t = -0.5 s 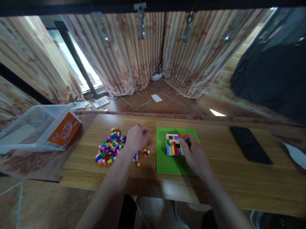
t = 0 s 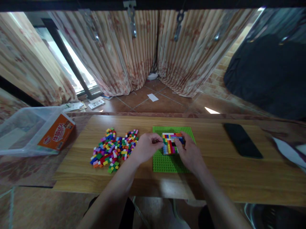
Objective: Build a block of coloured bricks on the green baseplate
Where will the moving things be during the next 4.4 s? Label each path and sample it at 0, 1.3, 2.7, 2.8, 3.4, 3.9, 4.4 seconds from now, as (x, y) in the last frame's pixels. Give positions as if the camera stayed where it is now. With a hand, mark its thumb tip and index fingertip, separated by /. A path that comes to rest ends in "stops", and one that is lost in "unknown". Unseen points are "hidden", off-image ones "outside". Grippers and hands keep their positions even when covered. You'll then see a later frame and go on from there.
small magenta brick: (146, 144) (146, 144) (146, 144) (146, 144) (146, 144) (149, 142) (161, 143)
left hand: (163, 145)/(164, 146) (164, 144)/(163, 147) (138, 133)/(144, 134) (136, 136)/(140, 136) (142, 143)/(146, 143) (147, 143)/(149, 146) (161, 145)/(165, 139)
right hand: (176, 138)/(180, 132) (168, 139)/(179, 130) (172, 139)/(174, 132) (169, 140)/(172, 132) (168, 139)/(172, 132) (168, 138)/(172, 132) (171, 139)/(171, 132)

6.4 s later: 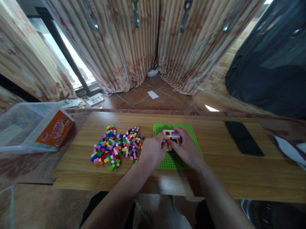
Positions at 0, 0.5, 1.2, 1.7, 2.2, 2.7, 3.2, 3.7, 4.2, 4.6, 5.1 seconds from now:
small pink-purple brick: hidden hidden hidden (147, 141) (160, 142) (165, 141) (166, 142) (165, 141) hidden hidden hidden
left hand: (165, 143)/(167, 142) (165, 143)/(168, 141) (146, 136)/(149, 134) (144, 143)/(147, 145) (158, 143)/(161, 146) (163, 143)/(165, 145) (165, 143)/(166, 144) (164, 143)/(166, 144) (157, 138)/(160, 140) (138, 135)/(142, 135) (140, 139)/(144, 138)
right hand: (170, 140)/(172, 129) (171, 138)/(172, 129) (168, 139)/(172, 129) (173, 135)/(172, 129) (175, 133)/(171, 129) (174, 134)/(171, 128) (169, 138)/(172, 128) (168, 139)/(172, 128) (174, 135)/(174, 129) (171, 138)/(172, 129) (167, 139)/(170, 131)

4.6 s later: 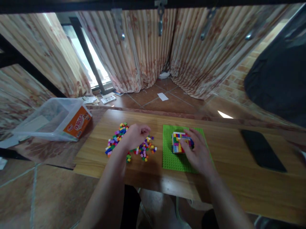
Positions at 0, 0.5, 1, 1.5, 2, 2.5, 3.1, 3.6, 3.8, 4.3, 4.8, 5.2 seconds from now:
small purple brick: hidden hidden (166, 137) (176, 145) (177, 143) (178, 145) hidden hidden hidden hidden hidden hidden
small purple brick: hidden hidden hidden hidden hidden hidden hidden hidden hidden (163, 142) (174, 145) (175, 145)
left hand: (149, 134)/(153, 135) (150, 138)/(154, 138) (164, 138)/(168, 140) (174, 147)/(176, 149) (177, 145)/(178, 148) (178, 145)/(174, 148) (178, 146)/(174, 149) (145, 140)/(146, 139) (144, 141)/(147, 142) (162, 143)/(161, 145) (174, 148)/(174, 149) (175, 148)/(175, 150)

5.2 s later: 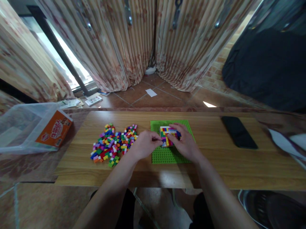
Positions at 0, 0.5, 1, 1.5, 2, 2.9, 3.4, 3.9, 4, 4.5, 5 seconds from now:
small purple brick: hidden hidden hidden hidden hidden hidden (157, 135) (161, 136) (161, 137) (163, 143) (163, 141)
left hand: (162, 143)/(163, 144) (162, 140)/(162, 145) (162, 139)/(162, 144) (162, 140)/(162, 144) (122, 130)/(125, 131) (130, 132)/(132, 133) (158, 137)/(159, 138) (163, 136)/(163, 141) (163, 139)/(163, 142) (162, 145)/(163, 148) (163, 143)/(161, 143)
right hand: (168, 134)/(168, 126) (168, 134)/(168, 126) (164, 138)/(167, 126) (165, 138)/(168, 127) (165, 138)/(168, 128) (165, 138)/(167, 128) (171, 132)/(169, 127) (163, 140)/(161, 135) (165, 139)/(162, 134) (172, 132)/(167, 131) (167, 138)/(168, 128)

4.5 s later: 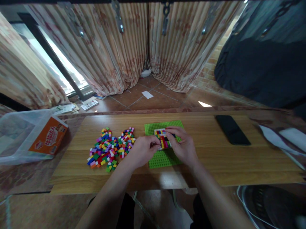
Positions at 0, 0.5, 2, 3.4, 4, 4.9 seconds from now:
small magenta brick: hidden hidden hidden (131, 130) (132, 130) (160, 142)
left hand: (159, 146)/(160, 149) (160, 144)/(158, 145) (125, 134)/(130, 132) (129, 130)/(133, 132) (131, 132)/(134, 132) (161, 145)/(160, 144)
right hand: (168, 134)/(163, 133) (163, 140)/(164, 129) (164, 147)/(163, 131) (164, 143)/(164, 131) stops

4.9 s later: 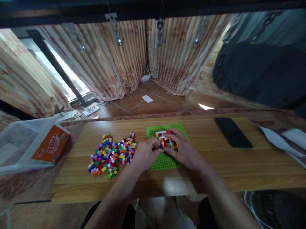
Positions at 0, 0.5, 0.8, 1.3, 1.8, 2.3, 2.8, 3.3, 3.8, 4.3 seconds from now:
small pink brick: hidden hidden hidden hidden hidden (133, 138) (158, 148) (161, 149) stops
left hand: (162, 150)/(160, 149) (158, 151)/(159, 150) (157, 151)/(159, 150) (158, 151)/(160, 150) (125, 141)/(131, 138) (133, 139)/(137, 139) (157, 149)/(160, 152) stops
right hand: (165, 149)/(163, 136) (161, 146)/(162, 134) (162, 146)/(162, 134) (162, 146)/(163, 135) (161, 145)/(163, 134) (161, 145)/(163, 134) (166, 139)/(164, 133) (166, 140)/(163, 134) (164, 143)/(163, 134) (162, 144)/(163, 133)

